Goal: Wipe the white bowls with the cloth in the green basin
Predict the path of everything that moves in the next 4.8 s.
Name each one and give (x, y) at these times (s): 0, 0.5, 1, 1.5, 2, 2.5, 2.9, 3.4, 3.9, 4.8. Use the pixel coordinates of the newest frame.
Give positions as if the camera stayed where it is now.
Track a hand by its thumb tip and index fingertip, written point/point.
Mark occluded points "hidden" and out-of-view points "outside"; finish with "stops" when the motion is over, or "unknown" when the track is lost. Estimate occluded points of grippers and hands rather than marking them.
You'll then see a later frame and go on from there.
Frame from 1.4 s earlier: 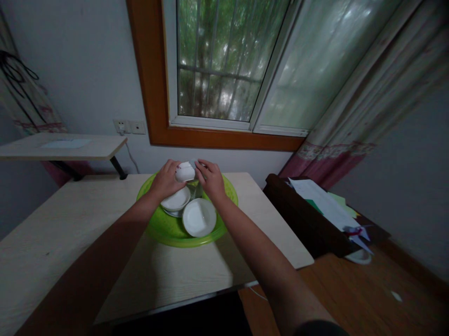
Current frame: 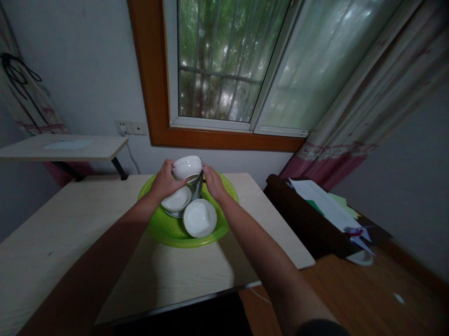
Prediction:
white bowl with red and black print: (187, 168) (180, 165) (180, 162) (179, 162) (180, 169) (188, 171) (184, 172) (187, 172) (188, 170) (188, 168)
grey cloth: (199, 186) (190, 169) (194, 182) (191, 176) (186, 166) (199, 187) (193, 184) (195, 187) (198, 186) (198, 189)
left hand: (187, 180)/(177, 164) (185, 177)/(172, 163) (183, 175)/(168, 161) (183, 174)/(168, 162) (185, 180)/(176, 165) (188, 183)/(180, 167) (188, 184)/(180, 168) (189, 184)/(181, 169) (188, 183)/(179, 167) (188, 182)/(177, 165)
right hand: (205, 168)/(199, 162) (192, 179)/(186, 167) (195, 174)/(193, 160) (191, 179)/(189, 162) (187, 184)/(182, 166) (201, 170)/(201, 161) (192, 179)/(188, 164) (195, 175)/(194, 159) (199, 170)/(201, 161) (191, 179)/(201, 160)

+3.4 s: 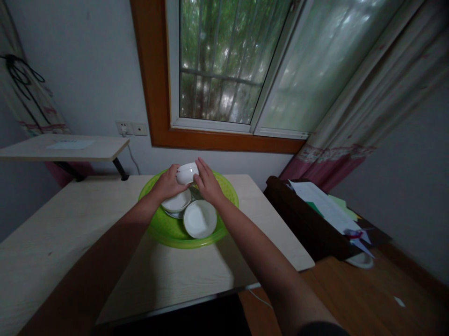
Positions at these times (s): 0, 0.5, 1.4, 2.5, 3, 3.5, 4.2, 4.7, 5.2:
right hand: (195, 176)/(195, 160) (200, 171)/(201, 162) (191, 180)/(202, 161) (205, 175)/(206, 160) (202, 172)/(203, 170) (205, 171)/(203, 169) (202, 171)/(199, 169) (192, 180)/(187, 174) (199, 172)/(197, 166)

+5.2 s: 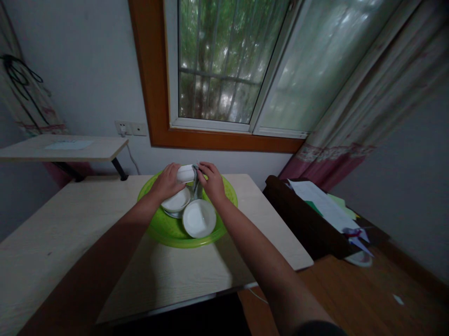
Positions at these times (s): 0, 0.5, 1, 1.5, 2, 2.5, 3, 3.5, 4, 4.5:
grey cloth: (197, 183) (198, 182) (188, 184) (200, 183) (194, 170) (196, 167) (201, 180) (189, 167) (201, 174) (199, 187)
left hand: (183, 183)/(183, 169) (184, 183)/(182, 170) (186, 182)/(178, 166) (187, 182)/(177, 167) (187, 184)/(181, 169) (187, 182)/(179, 168) (186, 183)/(181, 169) (186, 184)/(184, 173) (187, 182)/(178, 167) (187, 181)/(174, 166)
right hand: (199, 171)/(196, 166) (201, 171)/(199, 170) (188, 183)/(186, 181) (205, 171)/(204, 170) (197, 174)/(193, 167) (198, 173)/(194, 163) (205, 169)/(200, 164) (189, 183)/(182, 171) (200, 172)/(200, 159) (193, 178)/(204, 162)

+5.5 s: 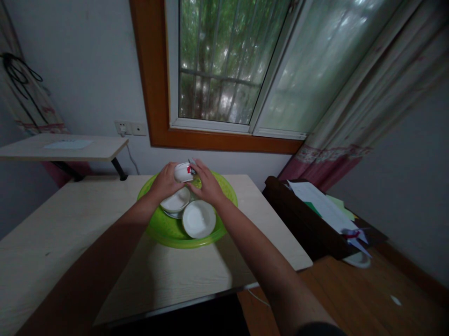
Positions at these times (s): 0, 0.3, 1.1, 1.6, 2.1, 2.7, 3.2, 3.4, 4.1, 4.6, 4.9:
white bowl with red and black print: (184, 172) (178, 169) (176, 162) (177, 162) (179, 162) (184, 167) (180, 172) (185, 170) stops
grey cloth: (194, 168) (187, 163) (187, 166) (193, 180) (185, 166) (196, 185) (186, 170) (196, 171) (201, 183) (203, 175) (200, 174)
left hand: (185, 182)/(180, 167) (181, 179)/(176, 166) (180, 173)/(167, 162) (182, 174)/(166, 162) (178, 175)/(169, 163) (186, 180)/(173, 165) stops
right hand: (189, 184)/(190, 165) (187, 188)/(177, 176) (189, 188)/(181, 170) (195, 180)/(190, 165) (188, 190)/(176, 176) (199, 174)/(200, 159) (189, 184)/(184, 166) (192, 179)/(194, 159) (193, 179)/(203, 160) (194, 179)/(200, 160) (193, 180)/(197, 160)

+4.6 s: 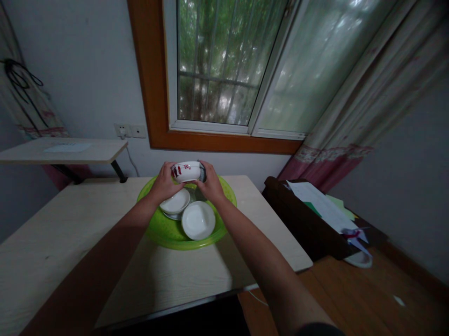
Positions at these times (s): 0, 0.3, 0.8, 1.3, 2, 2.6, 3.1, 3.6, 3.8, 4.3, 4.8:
grey cloth: (202, 176) (199, 175) (191, 175) (196, 186) (194, 177) (194, 177) (189, 173) (201, 188) (200, 188) (186, 166) (194, 181)
right hand: (193, 180)/(199, 161) (192, 181)/(196, 161) (192, 182)/(186, 166) (198, 176)/(196, 164) (198, 176)/(191, 164) (197, 178)/(190, 166) (192, 181)/(186, 166) (204, 171)/(201, 163) (203, 171)/(201, 163) (188, 187)/(181, 170) (195, 178)/(190, 163)

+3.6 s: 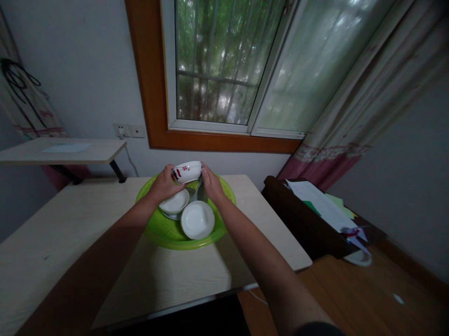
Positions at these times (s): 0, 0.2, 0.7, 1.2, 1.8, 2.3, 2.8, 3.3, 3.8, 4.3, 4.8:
grey cloth: (200, 188) (200, 188) (185, 166) (193, 181) (197, 180) (199, 183) (199, 182) (201, 181) stops
right hand: (203, 170)/(200, 163) (202, 171)/(200, 162) (187, 187)/(180, 170) (195, 178)/(189, 163) (199, 175)/(196, 170) (202, 176)/(200, 169) (191, 183)/(200, 161) (190, 182)/(202, 160) (191, 183)/(198, 162) (190, 181)/(195, 163) (190, 183)/(194, 167)

